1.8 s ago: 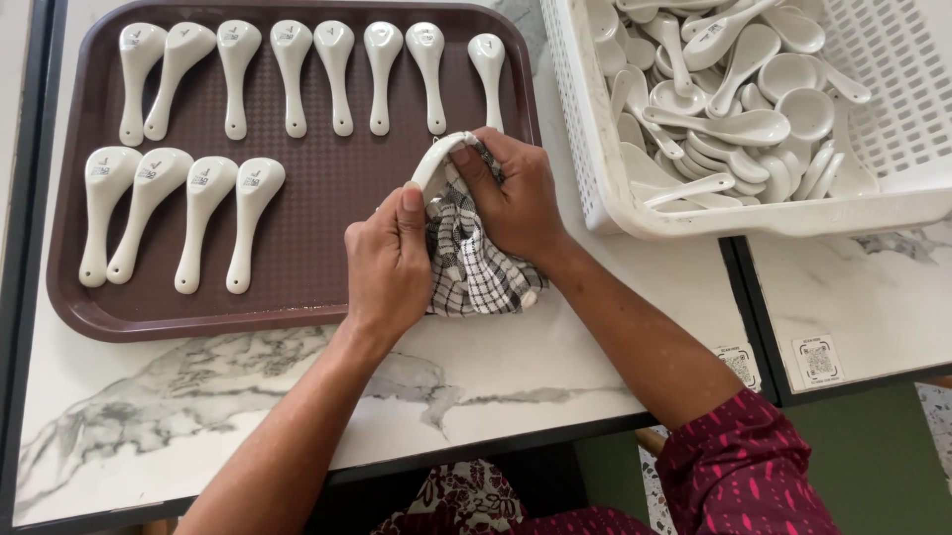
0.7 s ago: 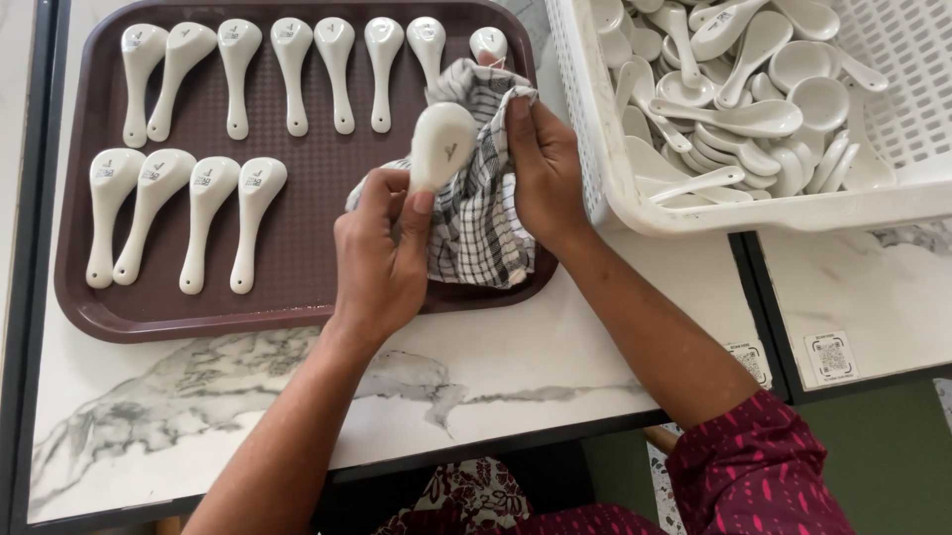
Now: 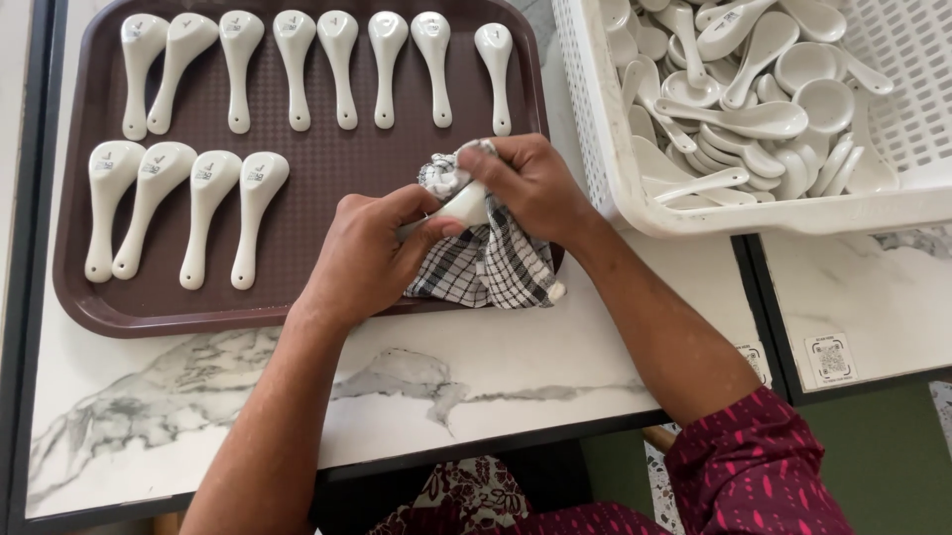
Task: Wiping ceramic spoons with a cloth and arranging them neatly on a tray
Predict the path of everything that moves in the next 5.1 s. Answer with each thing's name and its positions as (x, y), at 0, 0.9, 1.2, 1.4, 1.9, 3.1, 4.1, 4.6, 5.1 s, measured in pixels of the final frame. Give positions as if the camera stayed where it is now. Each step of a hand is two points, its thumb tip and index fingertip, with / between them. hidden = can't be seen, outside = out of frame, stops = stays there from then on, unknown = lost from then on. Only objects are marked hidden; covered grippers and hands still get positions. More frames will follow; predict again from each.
white ceramic spoon: (454, 211) (474, 220) (467, 209) (477, 211) (470, 205) (491, 192) (468, 175) (456, 165) (449, 150)
black and white checkered cloth: (483, 256) (487, 249) (478, 224) (464, 208) (460, 221) (479, 219) (437, 213) (508, 193) (480, 200)
left hand: (455, 223)/(431, 228) (469, 230)/(463, 236) (475, 222)/(464, 222) (471, 215)/(487, 237) (459, 210)/(481, 236) (463, 206)/(432, 264) (438, 211)/(432, 244) (430, 199)/(433, 201) (427, 199)/(433, 196)
right hand: (465, 153)/(468, 201) (464, 156)/(492, 196) (510, 110)/(493, 155) (490, 136)/(488, 169) (466, 188)/(468, 175) (575, 125)/(518, 166) (455, 180)/(442, 152) (524, 98)/(523, 78) (502, 97)/(498, 90)

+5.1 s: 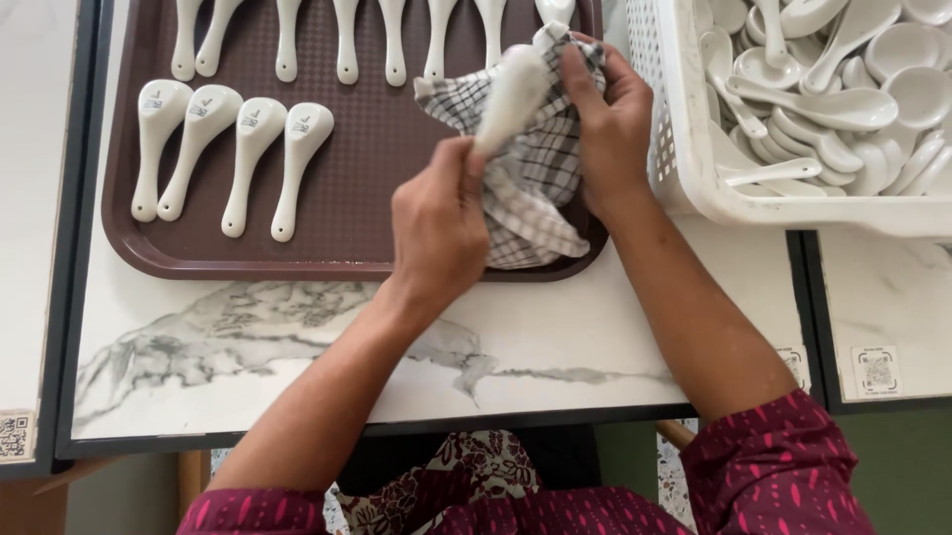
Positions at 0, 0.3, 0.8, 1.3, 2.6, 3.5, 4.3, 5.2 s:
white ceramic spoon: (506, 107) (498, 123) (485, 148) (518, 157) (450, 93) (499, 157) (498, 175) (506, 184)
black and white checkered cloth: (528, 166) (500, 147) (513, 220) (519, 200) (504, 145) (464, 120) (514, 102) (507, 111)
left hand: (478, 158)/(483, 157) (446, 140)/(463, 155) (485, 162)/(487, 203) (499, 179)/(486, 209) (418, 118)/(459, 146) (478, 163)/(483, 202) (445, 128)/(510, 207) (519, 207)/(492, 192)
right hand: (567, 54)/(560, 48) (467, 143)/(462, 97) (495, 136)/(472, 125) (538, 83)/(514, 131) (546, 103)/outside (500, 211)/(478, 126) (511, 201)/(509, 141) (510, 202)/(504, 152)

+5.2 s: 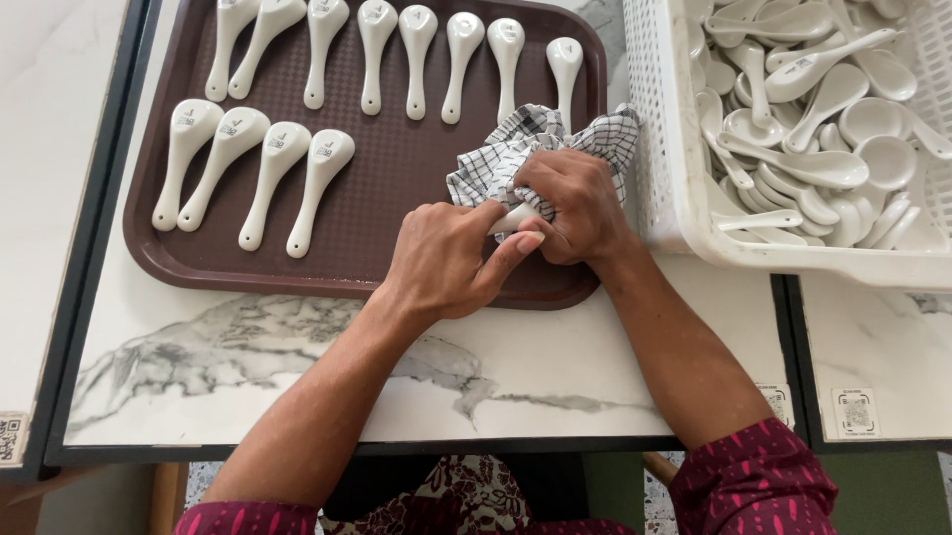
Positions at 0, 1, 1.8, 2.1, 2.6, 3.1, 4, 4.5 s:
white ceramic spoon: (516, 218) (492, 175) (512, 194) (519, 201) (528, 203) hidden hidden hidden
black and white checkered cloth: (521, 153) (502, 146) (502, 164) (494, 160) (504, 159) (549, 152) (497, 157) (502, 164)
left hand: (528, 240)/(502, 225) (473, 169)/(494, 207) (510, 230)/(498, 244) (495, 197)/(508, 238) (509, 206)/(511, 241) (463, 171)/(509, 224) (472, 202)/(485, 255) (499, 236)/(496, 257)
right hand: (520, 236)/(514, 189) (521, 175)/(501, 126) (533, 231)/(508, 202) (515, 251)/(500, 149) (522, 246)/(509, 156) (482, 268)/(474, 184) (503, 203)/(490, 173) (499, 199)/(501, 192)

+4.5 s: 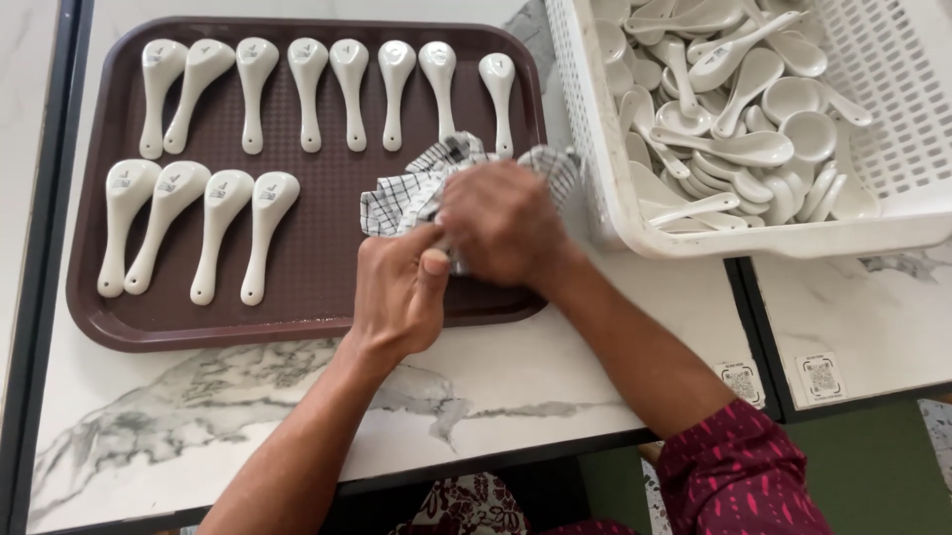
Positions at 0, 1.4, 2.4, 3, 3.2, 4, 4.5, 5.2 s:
white ceramic spoon: hidden (421, 154) (410, 231) (388, 231) (413, 216) hidden hidden hidden
black and white checkered cloth: (439, 186) (482, 146) (463, 139) (461, 148) (465, 127) (482, 165) (478, 150) (491, 151)
left hand: (433, 263)/(445, 278) (378, 197)/(412, 218) (365, 203)/(411, 260) (337, 204)/(431, 219) (354, 206)/(437, 227) (410, 260)/(434, 256) (465, 286)/(445, 224) (436, 268)/(445, 236)
right hand: (439, 221)/(444, 212) (511, 144)/(524, 62) (428, 249)/(394, 206) (396, 237)/(378, 196) (431, 175)/(398, 132) (408, 251)/(430, 133) (433, 149)/(433, 84) (447, 150)/(422, 114)

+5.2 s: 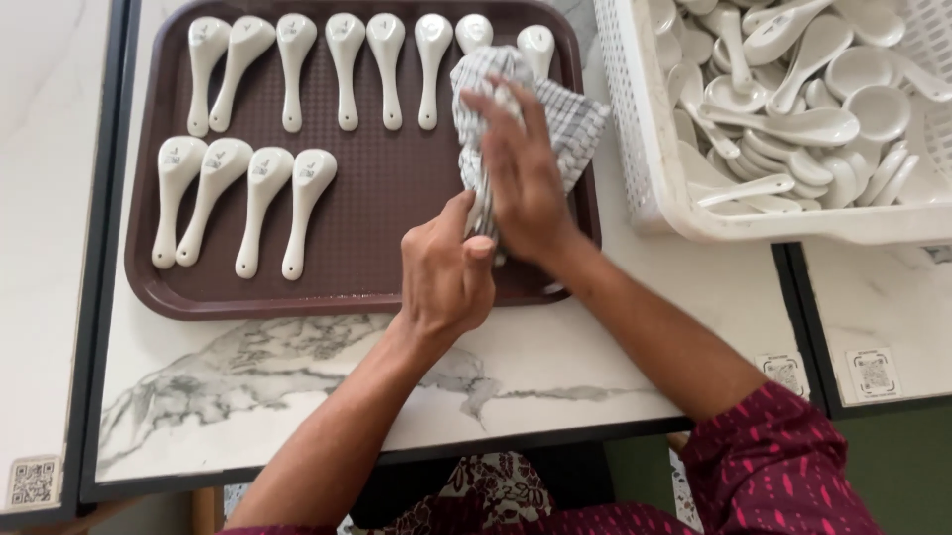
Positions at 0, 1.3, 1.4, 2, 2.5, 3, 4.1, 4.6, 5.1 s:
white ceramic spoon: hidden hidden hidden hidden (455, 205) (443, 165) (437, 223) (437, 232) (448, 219)
black and white checkered cloth: (533, 131) (521, 144) (527, 138) (527, 123) (514, 179) (504, 224) (490, 207) (494, 199) (494, 208)
left hand: (478, 247)/(483, 217) (432, 234)/(445, 256) (446, 239)/(462, 247) (433, 238)/(475, 238) (431, 171)/(477, 192) (477, 191)/(466, 150) (340, 177)/(437, 155) (361, 193)/(432, 204) (470, 248)/(442, 208)
right hand: (489, 129)/(464, 93) (449, 223)/(447, 119) (478, 167)/(444, 96) (461, 242)/(435, 131) (478, 170)/(480, 177) (494, 137)/(469, 142) (459, 168)/(455, 137) (461, 191)/(452, 156) (475, 165)/(476, 143)

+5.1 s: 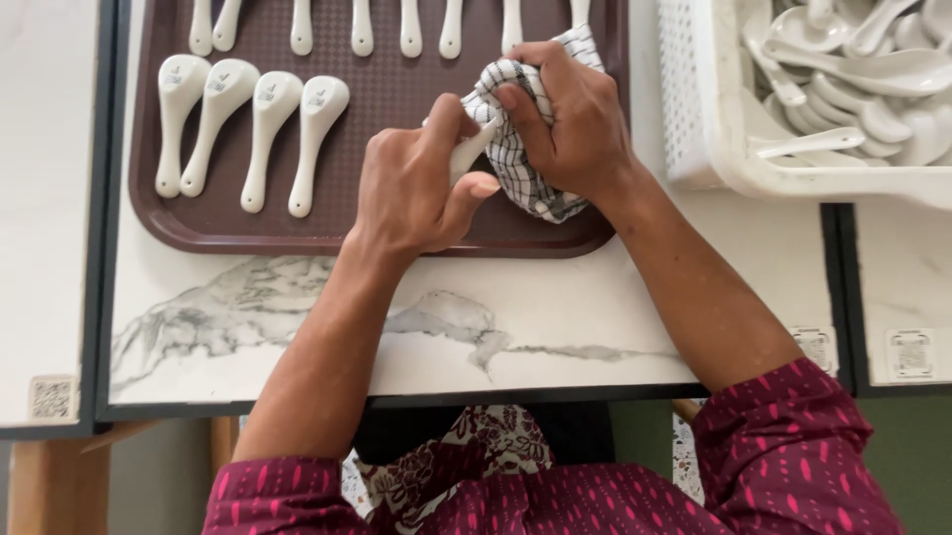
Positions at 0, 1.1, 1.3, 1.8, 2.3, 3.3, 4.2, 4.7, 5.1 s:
white ceramic spoon: (472, 149) (491, 112) (484, 112) (470, 120) (454, 102) (460, 101) (445, 112) (450, 120) (445, 127)
black and white checkered cloth: (524, 141) (543, 147) (541, 153) (554, 154) (545, 147) (532, 90) (529, 95) (509, 125) (507, 111)
left hand: (495, 181)/(465, 138) (435, 115)/(450, 172) (440, 103)/(438, 164) (411, 53)/(463, 131) (377, 38)/(455, 132) (384, 92)/(475, 143) (327, 48)/(451, 115) (328, 58)/(476, 133) (329, 60)/(458, 124)
right hand: (505, 88)/(508, 64) (558, 52)/(520, 61) (538, 73)/(513, 66) (550, 69)/(535, 69) (564, 43)/(536, 55) (471, 126)/(457, 74) (504, 111)/(463, 65) (515, 68)/(482, 38) (500, 106)/(449, 90)

